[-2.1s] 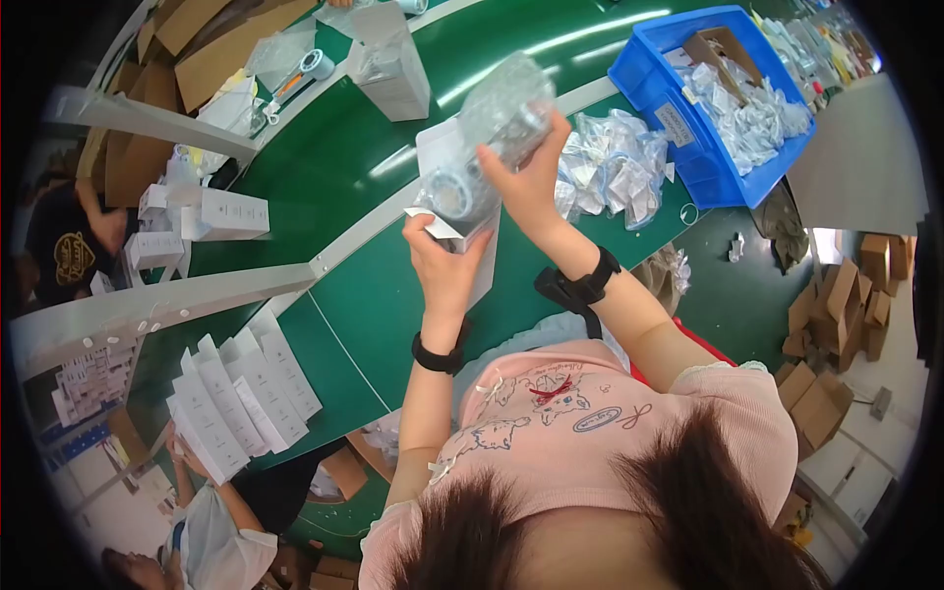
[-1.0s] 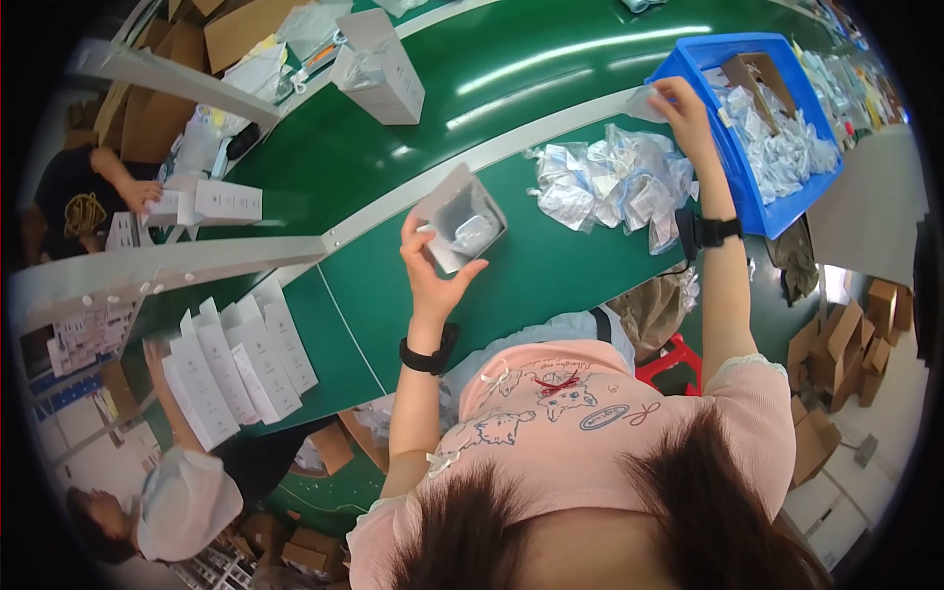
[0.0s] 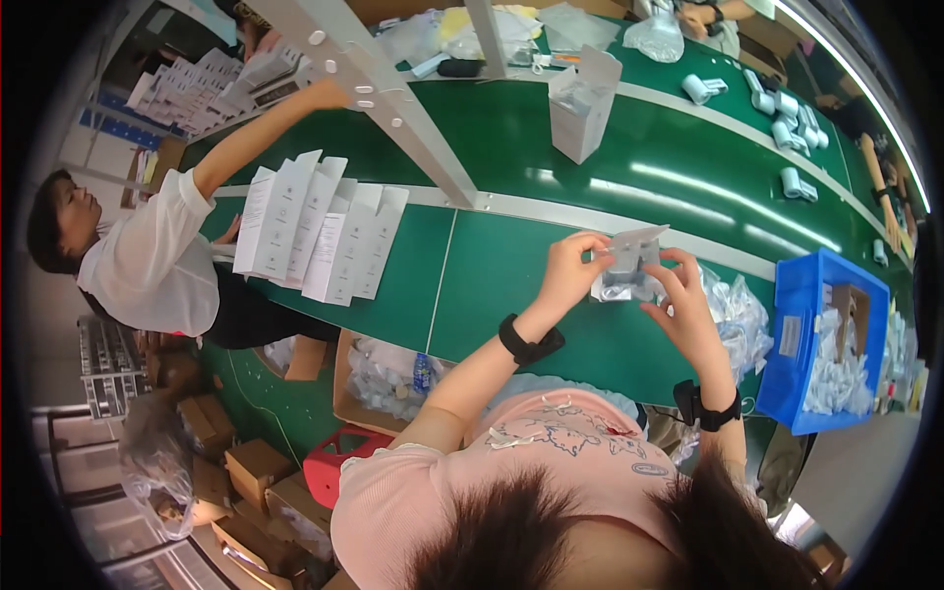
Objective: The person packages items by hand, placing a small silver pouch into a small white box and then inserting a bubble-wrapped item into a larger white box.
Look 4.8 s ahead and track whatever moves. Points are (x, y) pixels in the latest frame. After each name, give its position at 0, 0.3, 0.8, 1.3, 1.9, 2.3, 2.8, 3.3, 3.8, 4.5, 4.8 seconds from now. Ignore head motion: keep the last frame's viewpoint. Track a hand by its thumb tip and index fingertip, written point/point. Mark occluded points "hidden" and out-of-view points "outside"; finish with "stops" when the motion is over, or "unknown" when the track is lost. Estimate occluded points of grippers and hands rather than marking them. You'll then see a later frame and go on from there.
white product box: (627, 268) (631, 255) (628, 161) (574, 86) stops
white product box: hidden hidden hidden (304, 219) (304, 219) (342, 219) (323, 246) (524, 220) (585, 239) (552, 189) (553, 245)
bubble-wrapped handheld fan: hidden hidden hidden (686, 173) (686, 173) (686, 173) (686, 173) (674, 168) (691, 167) (689, 177) (685, 216)
small silver pouch: (628, 271) (629, 253) (664, 154) hidden hidden hidden hidden hidden hidden hidden hidden
left hand: (610, 260)/(603, 255) (613, 253)/(606, 248) (489, 293)/(480, 276) (265, 281)/(256, 277) (303, 245)/(305, 238) (292, 264)/(291, 256) (234, 307)/(204, 296) (578, 245)/(522, 175) (606, 262)/(592, 212) (623, 247)/(587, 205) (616, 287)/(594, 252)
right hand: (646, 307)/(648, 279) (631, 298)/(618, 270) (640, 185)/(674, 155) (648, 151)/(680, 137) (340, 222)/(351, 168) (315, 236)/(329, 192) (332, 284)/(336, 226) (673, 150)/(686, 130) (710, 152)/(728, 140) (639, 214)/(668, 187) (653, 241)/(678, 214)

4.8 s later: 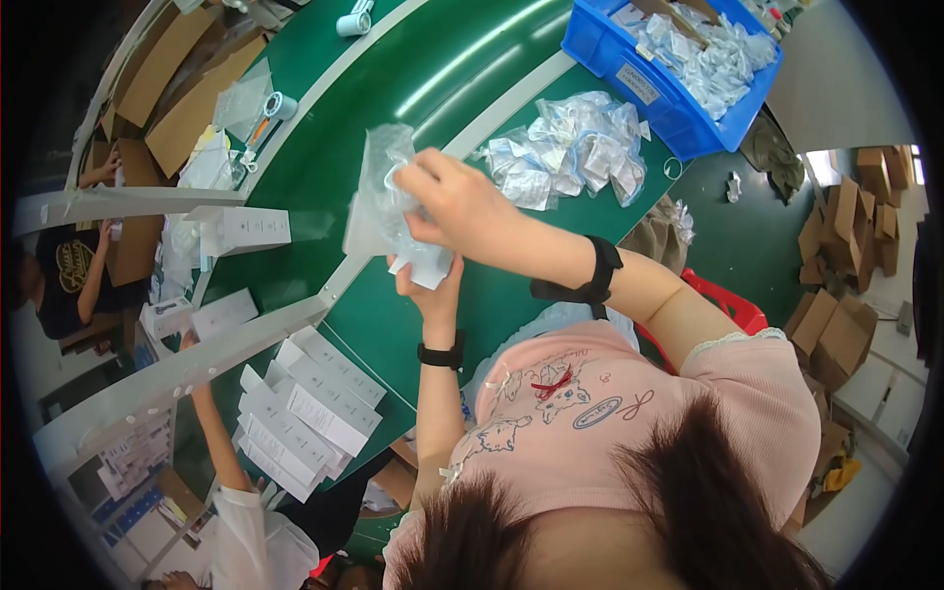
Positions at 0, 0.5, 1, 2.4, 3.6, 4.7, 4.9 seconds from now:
white product box: (409, 248) (414, 230) (421, 225) (409, 223) (413, 230) (245, 206) (245, 206)
white product box: hidden (325, 408) (325, 408) (325, 408) (416, 330) (430, 312) (389, 274)
bubble-wrapped handheld fan: (389, 192) (423, 235) (418, 238) hidden hidden hidden hidden
small silver pouch: hidden (605, 159) (474, 204) (418, 235) (433, 227) (266, 195) (266, 195)
left hand: (457, 247)/(406, 258) (447, 245)/(394, 237) (407, 242)/(398, 243) (406, 238)/(397, 228) (435, 340)/(379, 332) (431, 309)/(397, 286) (408, 285)/(361, 261)
right hand: (414, 216)/(399, 179) (620, 173)/(631, 150) (478, 202)/(480, 179) (456, 254)/(437, 248) (459, 251)/(439, 175) (391, 80)/(387, 52) (407, 82)/(415, 56)

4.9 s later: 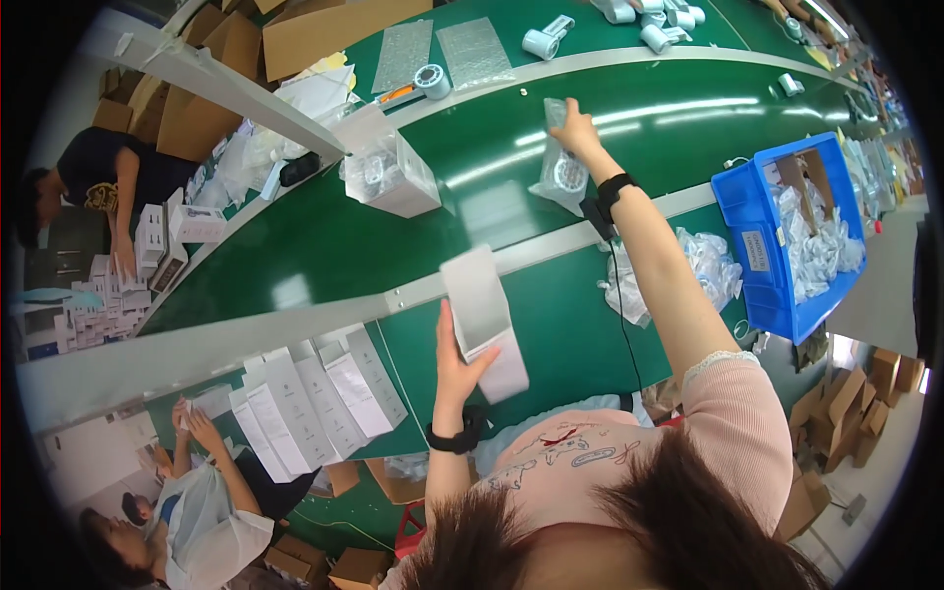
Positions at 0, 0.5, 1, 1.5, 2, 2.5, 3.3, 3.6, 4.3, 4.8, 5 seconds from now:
white product box: (484, 324) (560, 302) (544, 313) (533, 355) (530, 349) (524, 353) (477, 235) (415, 174) (297, 254) stops
white product box: (361, 383) (361, 383) (361, 383) (361, 383) (361, 383) (361, 383) (410, 386) (453, 397) (468, 310) (532, 288) (540, 295)
bubble-wrapped handheld fan: (563, 159) (642, 237) (558, 313) (532, 352) hidden hidden hidden hidden hidden hidden hidden
bubble-wrapped handheld fan: hidden hidden hidden hidden hidden hidden hidden hidden (525, 127) (614, 166) (619, 235)
small silver pouch: hidden hidden hidden (651, 288) (596, 571) (541, 458) (468, 301) (401, 193) (363, 218) (363, 218) hidden
left hand: (500, 344)/(456, 296) (576, 314)/(526, 285) (574, 344)/(525, 335) (545, 378)/(497, 356) (517, 349)/(506, 345) (515, 344)/(507, 344) (440, 405)/(394, 391) (450, 405)/(403, 392) (491, 342)/(445, 296) (553, 319)/(514, 293) (578, 313)/(531, 296)
right hand: (556, 129)/(574, 108) (687, 221)/(700, 184) (570, 336)/(562, 314) (623, 238)/(626, 222) (574, 359)/(580, 360) (557, 383)/(546, 369) (499, 275)/(505, 185) (427, 202)/(432, 125) (508, 110)/(523, 75) (643, 139)/(631, 121) (669, 213)/(676, 189)

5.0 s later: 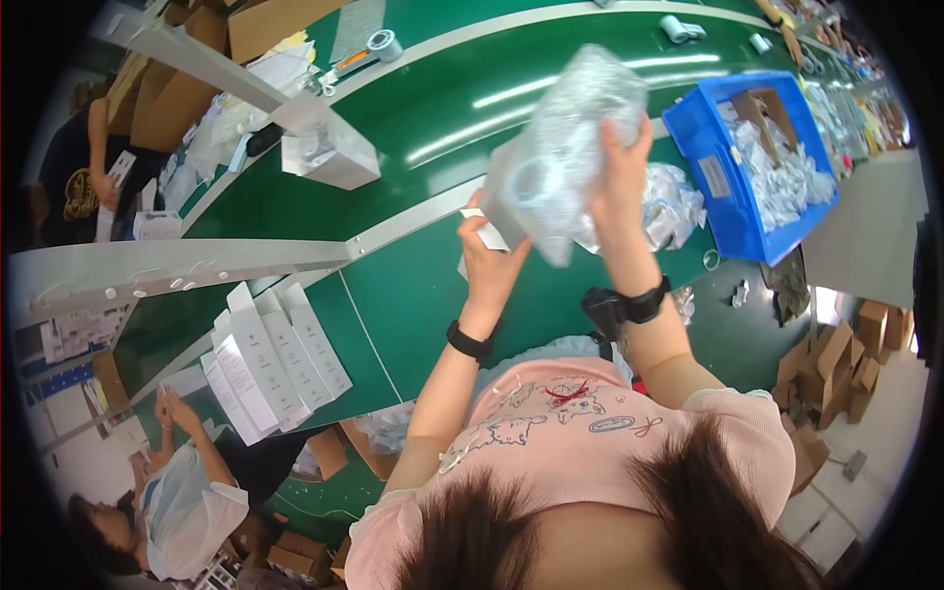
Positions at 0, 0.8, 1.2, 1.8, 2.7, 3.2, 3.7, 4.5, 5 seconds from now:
white product box: (494, 214) (498, 288) (488, 293) (523, 274) (471, 316) (426, 164) (404, 133) stops
white product box: hidden hidden hidden hidden (255, 381) (253, 366) (482, 275) (483, 245) (512, 213)
bubble-wrapped handheld fan: (568, 150) (474, 287) hidden hidden hidden hidden hidden hidden hidden
bubble-wrapped handheld fan: hidden hidden hidden hidden hidden hidden hidden (485, 75) (597, 103)
small silver pouch: hidden (617, 224) (646, 327) (584, 335) (485, 346) (423, 173) (477, 57) stops
left hand: (537, 235)/(487, 216) (489, 310)/(451, 286) (445, 289)/(438, 285) (445, 247)/(439, 244) (396, 303)/(370, 290) (302, 395)/(251, 368) (476, 322)/(461, 279) (484, 287)/(436, 246) (519, 249)/(476, 192)
right hand: (612, 121)/(622, 108) (581, 234)/(579, 216) (481, 298)/(477, 271) (423, 343)/(418, 330) (501, 320)/(467, 299) (458, 211)/(462, 130) (496, 142)/(504, 83) (480, 88)/(486, 50) (604, 100)/(594, 60)

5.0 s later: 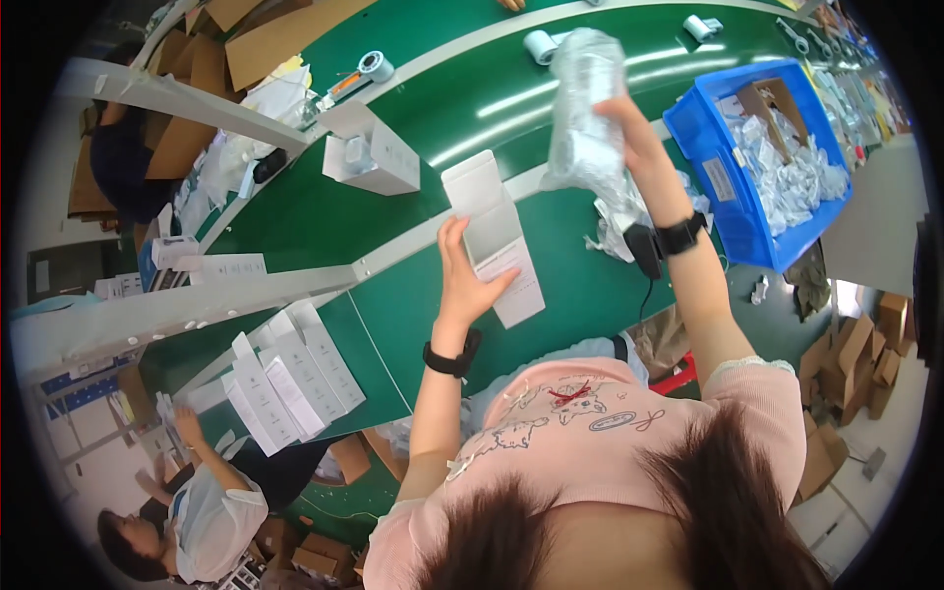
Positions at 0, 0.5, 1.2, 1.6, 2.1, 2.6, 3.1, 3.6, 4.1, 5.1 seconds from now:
white product box: (494, 243) (519, 244) (500, 263) (506, 250) (506, 243) (505, 243) (526, 239) (487, 228) (434, 112) (383, 137)
white product box: hidden hidden hidden hidden hidden (296, 395) (296, 395) (283, 386) (467, 308) (473, 271)
bubble-wrapped handheld fan: (587, 115) (572, 183) (517, 268) (517, 263) hidden hidden hidden hidden hidden hidden
small silver pouch: hidden hidden (664, 226) (661, 225) (503, 279) (502, 278) (519, 264) (489, 237) (464, 107) hidden
left hand: (514, 269)/(466, 217) (549, 259)/(510, 234) (531, 297)/(484, 285) (510, 285)/(494, 272) (488, 265)/(487, 260) (490, 265)/(487, 258) (498, 265)/(492, 265) (329, 390)/(283, 373) (479, 343)/(448, 310) (479, 304)/(420, 274)
right hand: (593, 112)/(583, 68) (589, 168)/(631, 148) (656, 229)/(675, 206) (655, 239)/(669, 219) (541, 280)/(530, 275) (533, 288)/(514, 276) (531, 308)/(527, 294) (505, 280)/(508, 195) (484, 130)/(499, 74) (713, 138)/(726, 135)

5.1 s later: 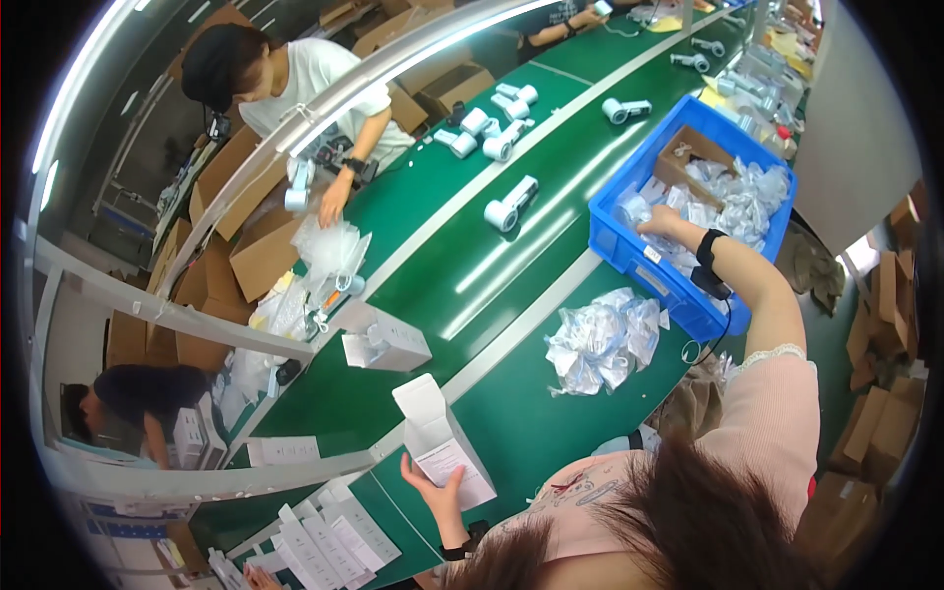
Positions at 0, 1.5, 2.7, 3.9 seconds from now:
white product box: (444, 445) (447, 454) (464, 444) (474, 439)
bubble-wrapped handheld fan: (636, 211) (473, 447) (476, 451) hidden
small silver pouch: hidden hidden (550, 349) (476, 451)
left hand: (461, 468)/(413, 453) (488, 458)/(443, 456) (491, 459)/(463, 451) (381, 485)/(356, 485)
right hand: (642, 232)/(655, 219) (454, 452)/(482, 444) (562, 351)/(555, 338) (502, 451)/(479, 416)

